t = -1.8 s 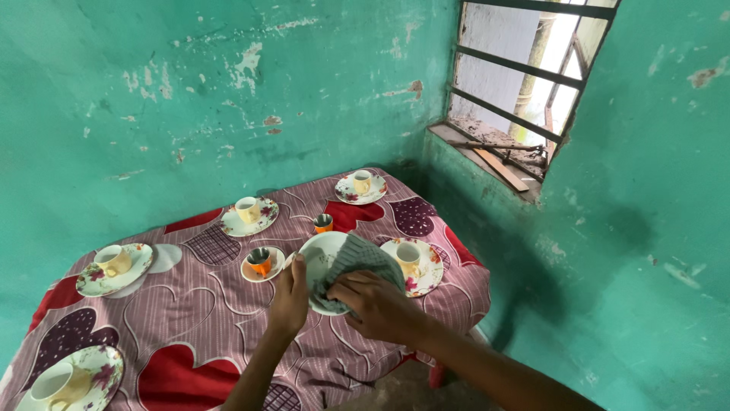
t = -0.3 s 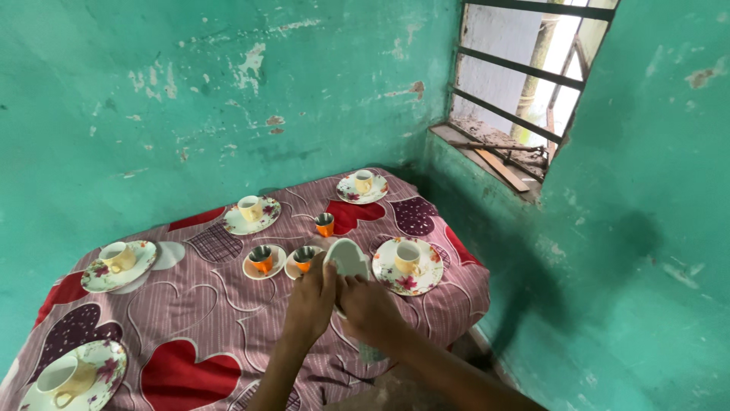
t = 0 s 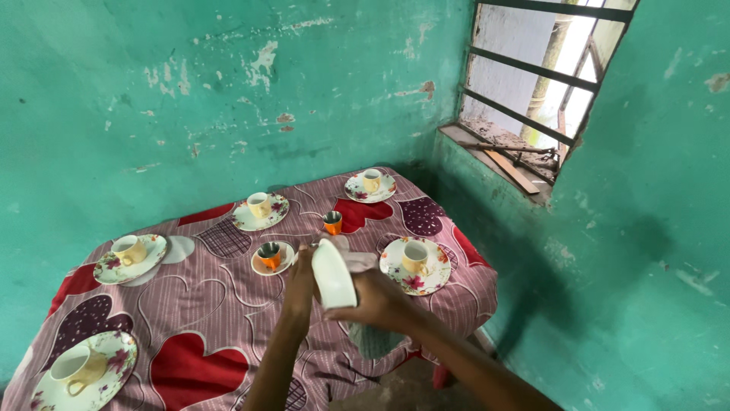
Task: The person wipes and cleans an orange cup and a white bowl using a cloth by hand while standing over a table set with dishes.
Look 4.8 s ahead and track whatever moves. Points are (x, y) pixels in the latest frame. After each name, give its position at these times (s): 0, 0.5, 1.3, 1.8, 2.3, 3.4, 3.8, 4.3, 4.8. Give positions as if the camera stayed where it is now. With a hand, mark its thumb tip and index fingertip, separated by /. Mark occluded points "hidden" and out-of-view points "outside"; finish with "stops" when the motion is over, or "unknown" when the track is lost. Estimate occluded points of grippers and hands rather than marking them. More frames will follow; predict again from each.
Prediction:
white bowl: (333, 275) (321, 273) (338, 270) hidden hidden (329, 248) (331, 237) (339, 268) (335, 261)
grey-green cloth: (374, 333) (384, 286) (390, 315) (386, 286) (361, 291) (339, 259) (347, 252) (355, 224) (343, 288)
left hand: (301, 248)/(324, 251) (290, 272)/(296, 266) (313, 276)/(330, 262) (332, 299)/(344, 288) (332, 254)/(345, 251) (328, 241)/(336, 229) (306, 240)/(319, 230) (312, 259)/(322, 253) (317, 259)/(325, 249)
right hand: (331, 322)/(335, 295) (414, 224)/(387, 237) (344, 253)/(337, 230) (291, 299)/(280, 288) (335, 231)/(329, 220) (340, 204)/(332, 207) (359, 230)/(366, 208) (376, 189)/(374, 172) (328, 251)/(336, 218)

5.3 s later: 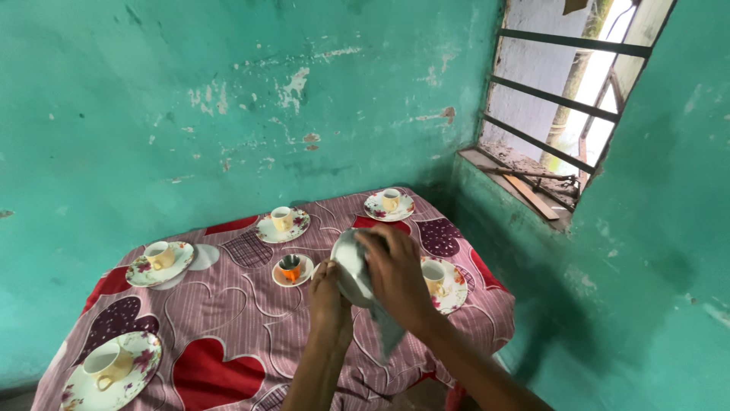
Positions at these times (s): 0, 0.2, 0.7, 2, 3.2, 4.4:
white bowl: (357, 267) (362, 272) (351, 231) (364, 245) (315, 242) (336, 272)
grey-green cloth: (376, 291) (390, 292) (372, 254) (379, 273) (345, 268) (352, 258)
left hand: (333, 263)/(343, 260) (330, 272)/(342, 263) (336, 221)/(350, 224) (342, 237)/(360, 243) (285, 262)/(299, 256) (325, 273)/(345, 269)
right hand: (371, 258)/(361, 235) (381, 272)/(369, 247) (351, 204)/(346, 170) (397, 219)/(396, 207) (323, 291)/(306, 267) (347, 264)/(341, 231)

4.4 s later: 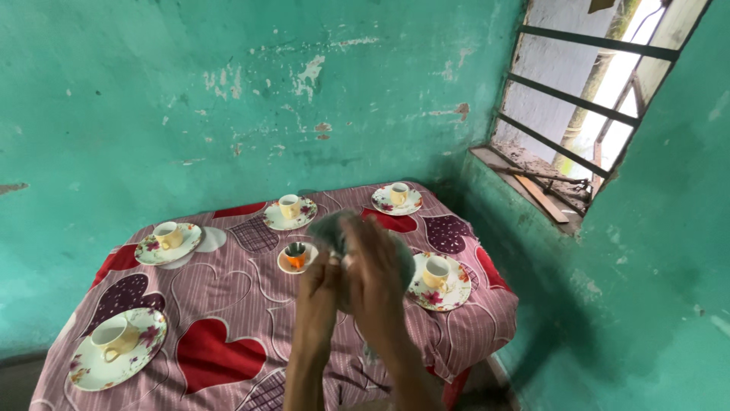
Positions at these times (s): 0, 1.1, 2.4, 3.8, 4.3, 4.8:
white bowl: (342, 263) (345, 274) (337, 258) (361, 280) (333, 236) (341, 253)
grey-green cloth: (359, 249) (351, 255) (352, 266) (378, 291) (352, 262) (355, 276)
left hand: (331, 263)/(351, 260) (326, 263)/(351, 277) (311, 258)/(336, 248) (335, 263)/(356, 270) (318, 239)/(342, 241) (332, 256)/(351, 254)
right hand: (354, 255)/(350, 222) (362, 248)/(359, 229) (367, 274)/(361, 244) (394, 243)/(400, 226) (368, 254)/(361, 233) (367, 231)/(355, 215)

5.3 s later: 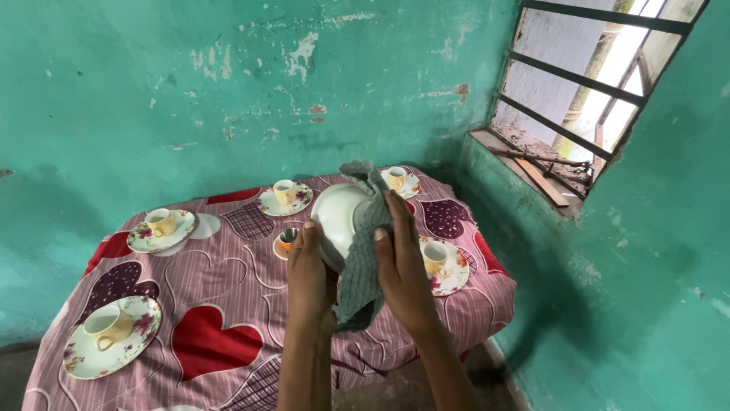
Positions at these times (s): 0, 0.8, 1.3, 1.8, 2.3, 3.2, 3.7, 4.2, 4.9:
white bowl: (342, 224) (366, 229) (358, 228) (348, 245) hidden hidden (341, 260) (346, 268) (371, 262)
grey-green cloth: (363, 251) (380, 248) (353, 232) (368, 245) (350, 247) (312, 250) (355, 269) (361, 277) (397, 313)
left hand: (307, 223)/(331, 217) (348, 229)/(370, 229) (325, 238)/(344, 228) (317, 239)/(335, 236) (316, 250)/(335, 257) (292, 249)/(315, 281) (316, 250)/(337, 247) (331, 252)/(349, 251) (316, 256)/(331, 288)
right hand: (382, 230)/(387, 194) (400, 214)/(395, 191) (353, 247)/(342, 219) (385, 209)/(372, 193) (334, 232)/(318, 210) (317, 225)/(319, 203) (374, 223)/(359, 211) (372, 208)/(369, 236) (412, 242)/(396, 260)

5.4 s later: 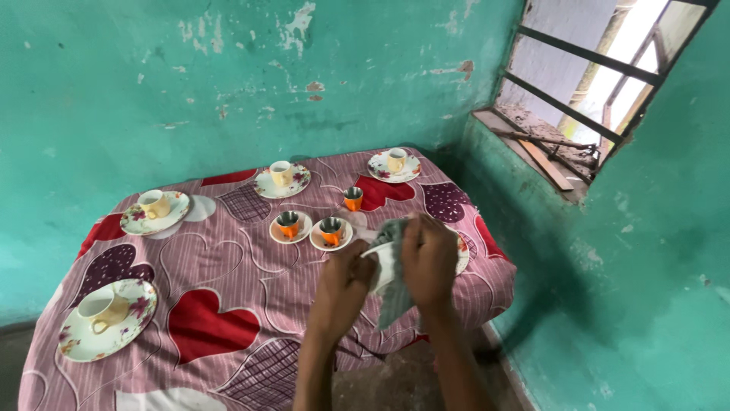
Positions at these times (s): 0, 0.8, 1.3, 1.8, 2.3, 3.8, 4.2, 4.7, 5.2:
white bowl: (383, 265) (395, 245) (400, 235) (388, 289) (377, 242) (359, 222) (364, 246) (350, 236) (364, 246)
grey-green cloth: (394, 274) (376, 236) (408, 301) (426, 308) (402, 250) (367, 234) (376, 255) (368, 240) (376, 244)
left hand: (368, 261)/(374, 262) (367, 241)/(347, 204) (361, 239)/(338, 211) (372, 263)/(386, 270) (345, 243)/(368, 226) (334, 246)/(349, 228) (338, 247)/(355, 247) (323, 247)/(342, 230) (361, 244)/(364, 258)
right hand: (412, 214)/(410, 233) (384, 219)/(378, 201) (438, 233)/(415, 236) (415, 236)/(422, 260) (420, 225)/(423, 204) (369, 262)/(360, 232) (389, 219)/(385, 196) (372, 260)/(377, 223) (384, 234)/(393, 215)

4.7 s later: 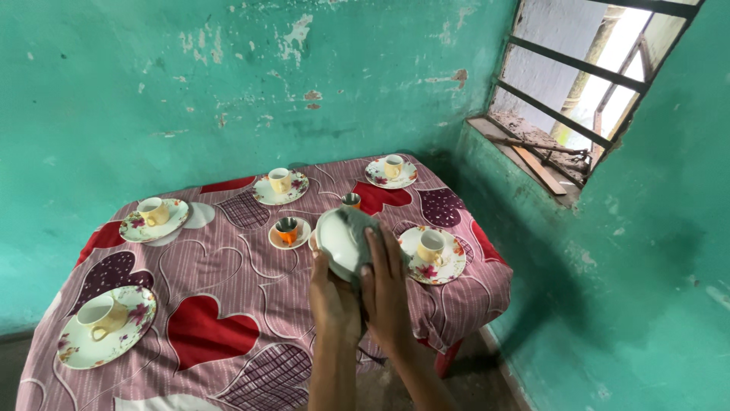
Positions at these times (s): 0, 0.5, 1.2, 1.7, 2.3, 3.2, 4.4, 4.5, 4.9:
white bowl: (346, 242) (360, 252) (377, 270) (351, 220) (341, 231) (364, 234) (363, 216) (364, 215) (349, 235)
grey-green cloth: (363, 245) (371, 249) (411, 302) (362, 250) (374, 236) (393, 235) (395, 228) (386, 238) (382, 230)
left hand: (319, 253)/(338, 237) (356, 250)/(360, 263) (325, 251)/(342, 277) (339, 223)/(374, 223) (305, 222)/(346, 209) (324, 219)/(377, 231) (336, 215)/(370, 221) (345, 214)/(372, 215) (312, 224)/(342, 217)
right hand: (367, 265)/(372, 229) (379, 240)/(388, 221) (406, 255)/(399, 250) (350, 249)/(355, 222) (364, 279)/(358, 259) (380, 278)/(371, 256) (378, 264)/(370, 238) (368, 264)/(364, 231) (384, 280)/(361, 240)

